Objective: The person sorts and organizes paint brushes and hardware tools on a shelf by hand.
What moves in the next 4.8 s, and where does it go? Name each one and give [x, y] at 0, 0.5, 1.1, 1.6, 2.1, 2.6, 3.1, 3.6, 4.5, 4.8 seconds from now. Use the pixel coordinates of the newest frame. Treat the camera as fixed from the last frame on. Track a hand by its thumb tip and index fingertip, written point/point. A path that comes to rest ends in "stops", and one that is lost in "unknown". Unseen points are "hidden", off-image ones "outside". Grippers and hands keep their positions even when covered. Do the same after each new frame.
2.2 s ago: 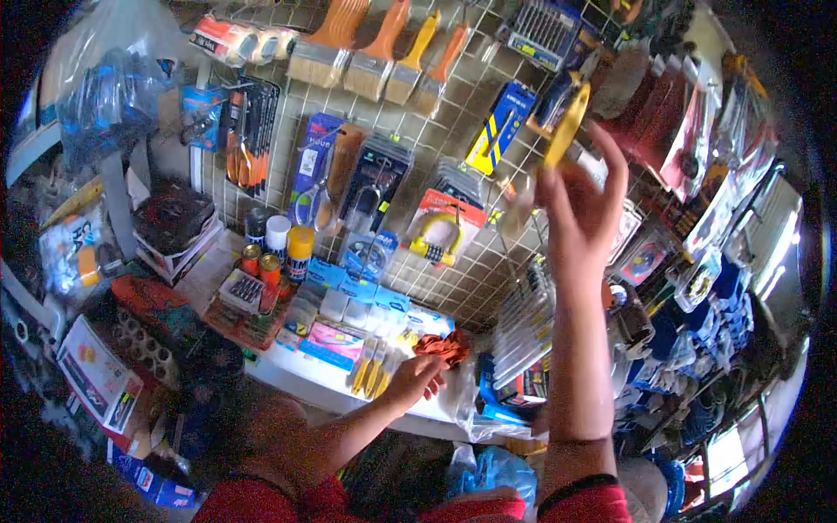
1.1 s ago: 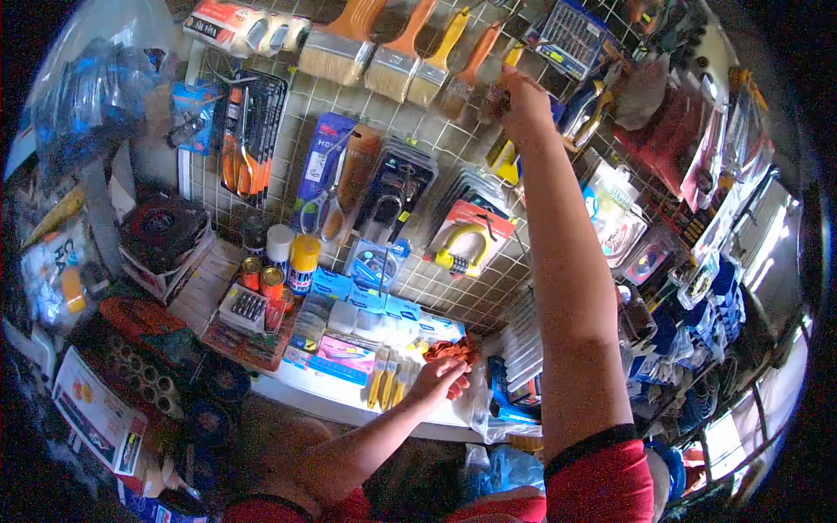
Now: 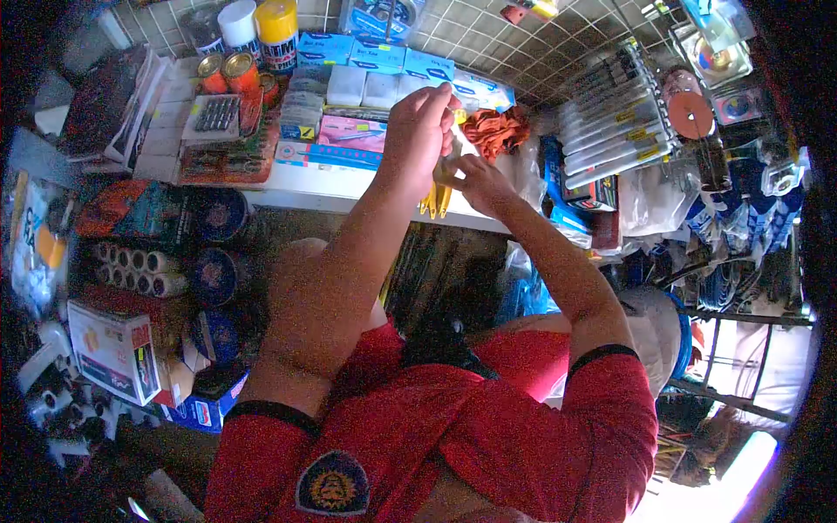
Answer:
small yellow-handled paint brush: hidden [449, 188] [537, 116] hidden hidden hidden hidden hidden hidden hidden
small yellow-handled paint brush: hidden [443, 191] [509, 114] [473, 103] [461, 90] [466, 94] [443, 67] [508, 54] hidden hidden
left hand: [449, 87]/[455, 109] [440, 90]/[451, 111] [509, 141]/[502, 109] [473, 114]/[473, 90] [463, 107]/[460, 86] [468, 110]/[464, 89] [449, 90]/[449, 65] [468, 112]/[440, 67] [442, 99]/[438, 77] [444, 99]/[440, 79]
right hand: [462, 185]/[443, 178] [464, 185]/[453, 178] [529, 120]/[533, 119] unknown

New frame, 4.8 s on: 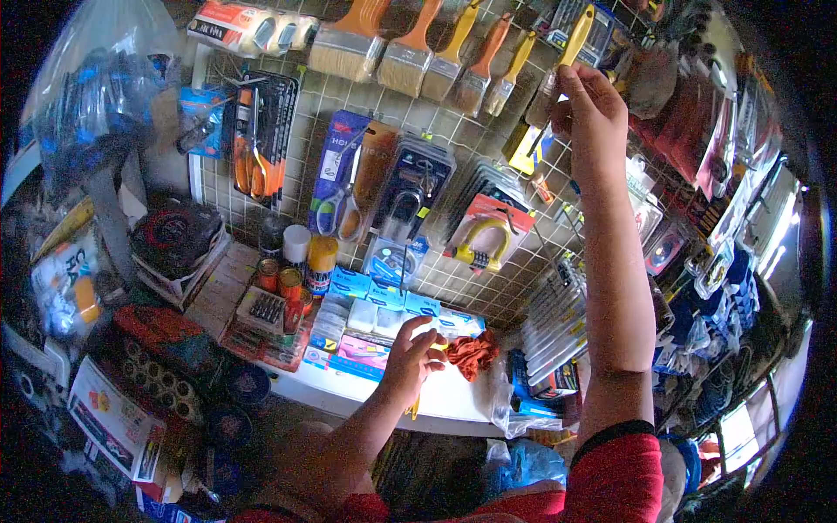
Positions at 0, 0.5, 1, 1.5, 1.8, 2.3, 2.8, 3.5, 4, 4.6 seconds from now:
small yellow-handled paint brush: [561, 68] [520, 77] hidden hidden hidden hidden hidden hidden [507, 82] [507, 82]
small yellow-handled paint brush: hidden hidden hidden hidden hidden [414, 391] [427, 399] [473, 337] [517, 278] [558, 82]
small yellow-handled paint brush: hidden hidden hidden hidden hidden [409, 390] [423, 400] [464, 336] [432, 322] [435, 318]
left hand: [432, 334]/[430, 320] [433, 335]/[433, 326] [411, 326]/[414, 322] [395, 315]/[397, 314] [393, 316]/[398, 316] [393, 317]/[398, 316] [400, 320]/[405, 320] [464, 362]/[463, 334] [442, 343]/[430, 311] [442, 348]/[421, 303]
right hand: [566, 71]/[558, 73] [522, 73]/[522, 70] [557, 261]/[546, 246] [432, 380]/[407, 370] [420, 373]/[396, 364] [427, 378]/[411, 370] [433, 393]/[426, 387] [466, 344]/[469, 336] [516, 281]/[513, 273] [566, 78]/[557, 71]

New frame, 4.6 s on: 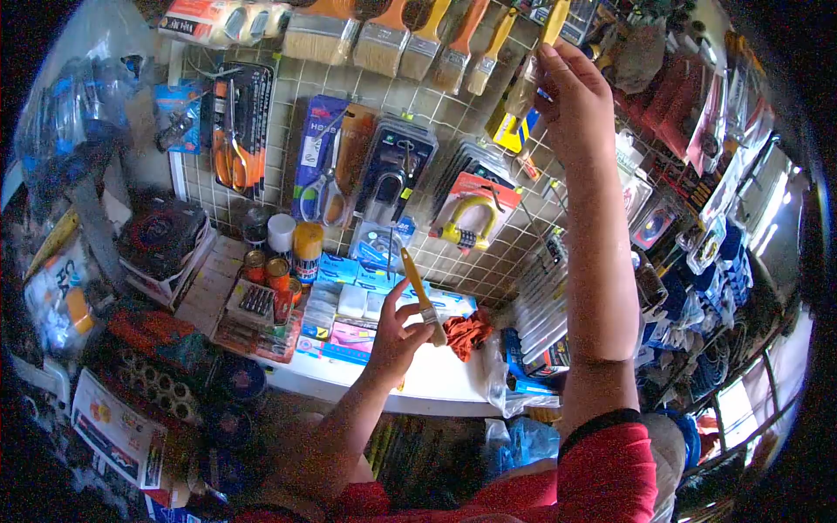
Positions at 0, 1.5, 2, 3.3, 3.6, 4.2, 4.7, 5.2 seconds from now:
small yellow-handled paint brush: [540, 55] [497, 52] [497, 52] hidden hidden hidden hidden hidden
small yellow-handled paint brush: [424, 301] [547, 69] [534, 55] [497, 57] hidden hidden hidden [496, 57]
small yellow-handled paint brush: hidden hidden hidden hidden [408, 355] [408, 355] [429, 337] [489, 291]
small yellow-handled paint brush: hidden hidden hidden hidden hidden hidden [425, 339] [427, 308]
left hand: [433, 331]/[409, 286] [404, 315]/[412, 310] [404, 314]/[413, 314] [416, 318]/[422, 319] [394, 311]/[401, 311] [390, 303]/[394, 303] [404, 305]/[405, 303] [433, 321]/[433, 305]
right hand: [549, 51]/[539, 45] [528, 110]/[520, 124] [521, 83]/[508, 89] [494, 73]/[482, 98] [453, 345]/[446, 339] [407, 361]/[399, 357] [427, 344]/[426, 337] [482, 291]/[488, 289]

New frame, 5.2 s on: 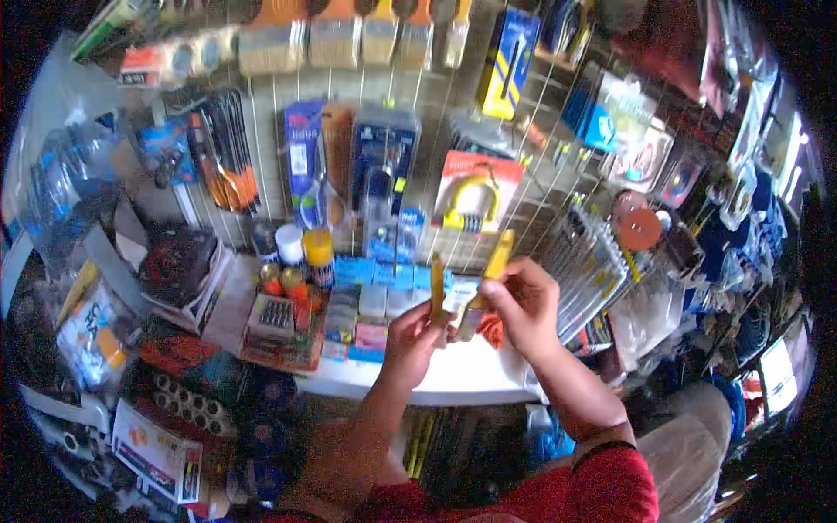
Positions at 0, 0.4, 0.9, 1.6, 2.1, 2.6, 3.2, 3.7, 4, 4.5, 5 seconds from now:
small yellow-handled paint brush: [487, 285] [561, 30] [505, 1] [460, 16] [460, 16] [460, 16] hidden hidden hidden hidden hidden
small yellow-handled paint brush: [438, 303] [438, 299] [430, 299] [420, 290] [442, 290] [503, 21] [472, 16] [464, 25] stops
left hand: [444, 317]/[445, 299] [436, 315]/[444, 302] [430, 314]/[438, 302] [417, 307]/[425, 294] [429, 319]/[423, 308] [447, 324]/[449, 314] [442, 321]/[445, 315] [437, 316]/[443, 313] [435, 315]/[441, 313] [362, 297]/[375, 297] [366, 296]/[379, 296]
right hand: [485, 283]/[493, 279] [562, 29]/[547, 16] outside [460, 95]/[478, 92] [435, 307]/[433, 302] [505, 16]/[494, 34] [471, 5]/[466, 27] [462, 24]/[466, 1] [478, 75]/[477, 64] [435, 352]/[416, 345] [429, 350]/[422, 347]

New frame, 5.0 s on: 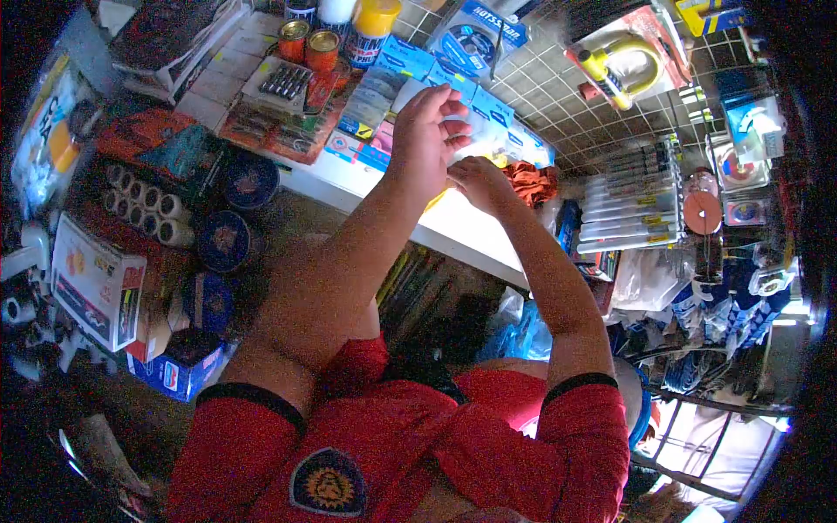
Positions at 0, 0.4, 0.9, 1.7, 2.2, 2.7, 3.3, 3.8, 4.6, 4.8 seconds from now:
small yellow-handled paint brush: [447, 187] [493, 182] [662, 160] hidden hidden hidden hidden hidden hidden hidden
small yellow-handled paint brush: [442, 191] [487, 181] [530, 127] [520, 120] [521, 123] [551, 143] hidden hidden hidden hidden
left hand: [440, 88]/[453, 97] [448, 96]/[455, 103] [532, 154]/[531, 127] [526, 153]/[527, 140] [527, 153]/[526, 139] [540, 183]/[547, 165] [553, 195]/[554, 180] [548, 194]/[548, 182] [535, 224]/[537, 215] [527, 233]/[529, 225]
right hand: [456, 185]/[450, 178] [492, 206]/[492, 198] [644, 164]/[641, 153] unknown

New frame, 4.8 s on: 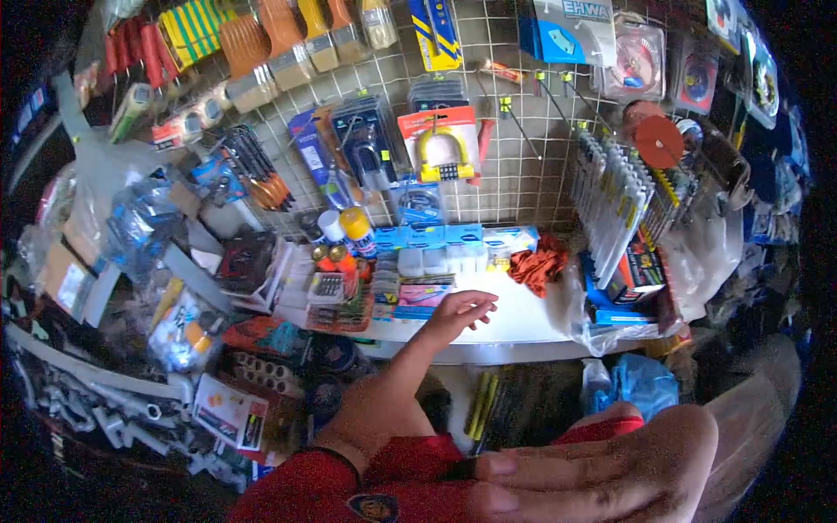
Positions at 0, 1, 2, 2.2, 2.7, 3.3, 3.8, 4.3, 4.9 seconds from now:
left hand: [485, 307]/[494, 300] outside [464, 236]/[457, 219] [503, 407]/[503, 397] [515, 414]/[515, 402] [519, 418]/[515, 406] [509, 405]/[497, 400] [518, 381]/[518, 380] [517, 416]/[509, 415]

